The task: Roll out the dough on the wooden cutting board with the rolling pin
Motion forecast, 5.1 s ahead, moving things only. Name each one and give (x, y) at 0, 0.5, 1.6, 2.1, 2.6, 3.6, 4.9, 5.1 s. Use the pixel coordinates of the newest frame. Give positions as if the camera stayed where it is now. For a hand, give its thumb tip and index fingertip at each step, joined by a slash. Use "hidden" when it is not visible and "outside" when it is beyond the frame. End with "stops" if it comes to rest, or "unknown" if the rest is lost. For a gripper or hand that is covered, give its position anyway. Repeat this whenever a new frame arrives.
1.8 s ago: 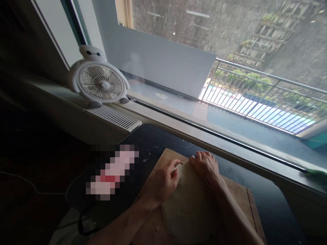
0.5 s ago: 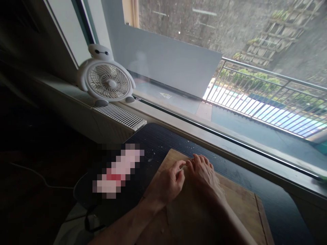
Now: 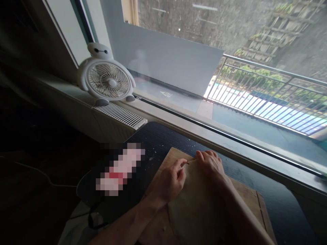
wooden rolling pin with red and white label: hidden hidden hidden (254, 206) (253, 225) (229, 197) (228, 189) (228, 186)
left hand: (183, 171)/(188, 161) (183, 171)/(187, 161) (184, 168)/(185, 158) (205, 177)/(198, 178) (187, 170)/(183, 175) (183, 167)/(184, 154) (184, 167)/(186, 156) (184, 167)/(186, 156)
right hand: (198, 154)/(198, 156) (202, 153)/(200, 158) (203, 152)/(204, 153) (235, 183)/(235, 185) (205, 191)/(207, 190) (197, 158)/(194, 157) (197, 156)/(194, 156) (197, 154)/(197, 155)

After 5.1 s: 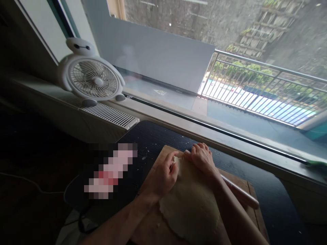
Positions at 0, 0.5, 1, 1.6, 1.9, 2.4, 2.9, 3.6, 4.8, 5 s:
flat sheet of pale dough: (189, 199) (187, 204) (189, 198) (202, 203) (201, 212) (196, 208) (195, 204) (198, 204) (200, 206) (200, 207)
wooden rolling pin with red and white label: (221, 178) (219, 186) (218, 176) (256, 203) (246, 207) (241, 209) (237, 203) (233, 191) (234, 188) (234, 188)
left hand: (177, 163)/(179, 152) (177, 164)/(179, 152) (176, 162)/(177, 148) (193, 186)/(192, 182) (189, 177)/(189, 177) (186, 169)/(188, 159) (185, 168)/(188, 159) (185, 167)/(189, 159) (194, 162)/(195, 164) (192, 160)/(193, 160)
right hand: (190, 150)/(191, 151) (189, 151)/(188, 152) (192, 146)/(193, 148) (226, 173)/(225, 179) (212, 182)/(213, 191) (204, 177)/(199, 172) (205, 180)/(200, 172) (203, 165)/(200, 159) unknown

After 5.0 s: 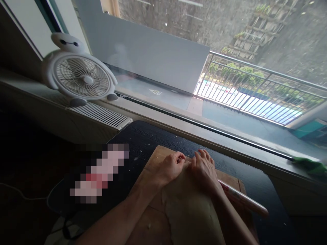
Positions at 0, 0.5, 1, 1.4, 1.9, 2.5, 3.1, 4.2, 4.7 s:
flat sheet of pale dough: (191, 208) (190, 207) (198, 210) (192, 203) (187, 205) (195, 203) stops
wooden rolling pin with red and white label: (224, 186) (229, 186) (261, 207) (235, 199) (225, 196) (227, 190) (212, 195) (210, 194) (216, 190)
left hand: (183, 161)/(185, 161) (184, 160)/(182, 166) (201, 171)/(197, 172) (179, 176)/(177, 180) (174, 170)/(176, 159) (176, 180)/(177, 161) (200, 172)/(200, 160) (205, 165)/(205, 160) (222, 160)/(217, 157)
right hand: (194, 160)/(194, 156) (200, 151)/(200, 153) (224, 170)/(224, 178) (202, 169)/(200, 179) (191, 162)/(187, 158) (197, 156)/(194, 155) (217, 185)/(214, 191) (223, 220)/(223, 204) (231, 225)/(230, 207)

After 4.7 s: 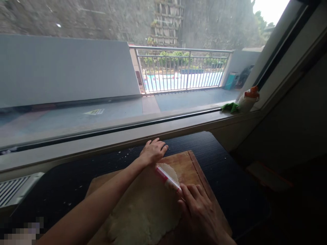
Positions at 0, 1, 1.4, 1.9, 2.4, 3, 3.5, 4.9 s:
wooden rolling pin with red and white label: (169, 180) (163, 195) (168, 186) (148, 207) (143, 224) (148, 212) (149, 207) (147, 209)
left hand: (167, 148)/(166, 146) (153, 165)/(154, 158) (166, 156)/(165, 150) (130, 198)/(132, 178) (127, 208)/(130, 186) (130, 190)/(131, 175) (132, 185)/(132, 171) (140, 198)/(138, 180)
right hand: (184, 202)/(180, 187) (181, 212)/(175, 196) (183, 208)/(177, 190) (170, 219)/(161, 204) (168, 231)/(160, 217) (173, 219)/(165, 204) (171, 212)/(166, 199) (155, 203)/(156, 188)

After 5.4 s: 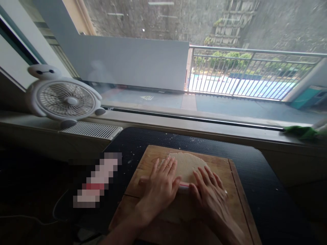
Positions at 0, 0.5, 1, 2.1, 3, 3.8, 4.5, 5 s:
wooden rolling pin with red and white label: (184, 186) (183, 195) (183, 194) (186, 181) (186, 178) (185, 169) (184, 176) (179, 177)
left hand: (179, 179)/(179, 162) (174, 195)/(177, 175) (176, 191)/(178, 172) (181, 168)/(181, 158) (183, 164)/(182, 155) (184, 154)/(182, 147) (182, 172)/(181, 162) (175, 188)/(176, 178)
right hand: (195, 186)/(195, 173) (196, 205)/(197, 186) (196, 204)/(197, 185) (196, 179)/(197, 168) (197, 172)/(195, 165) (197, 159)/(197, 153) (200, 156)/(198, 150) (183, 149)/(182, 140)

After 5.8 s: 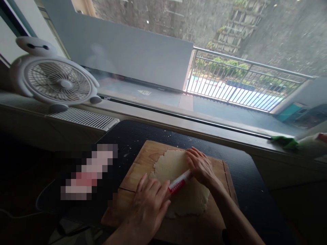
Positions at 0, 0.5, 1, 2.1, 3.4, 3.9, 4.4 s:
wooden rolling pin with red and white label: (177, 184) (175, 181) (181, 196) (175, 185) (174, 185) (174, 195) (169, 183)
left hand: (167, 198)/(173, 184) (164, 193)/(169, 181) (166, 203)/(179, 189) (163, 195)/(169, 184) (159, 195)/(166, 183) (157, 201)/(167, 189) (155, 192)/(164, 178)
right hand: (190, 159)/(186, 152) (183, 154)/(182, 146) (201, 190)/(204, 171) (189, 155)/(190, 145) (192, 161)/(192, 152) (200, 198)/(200, 179) (182, 156)/(182, 149)

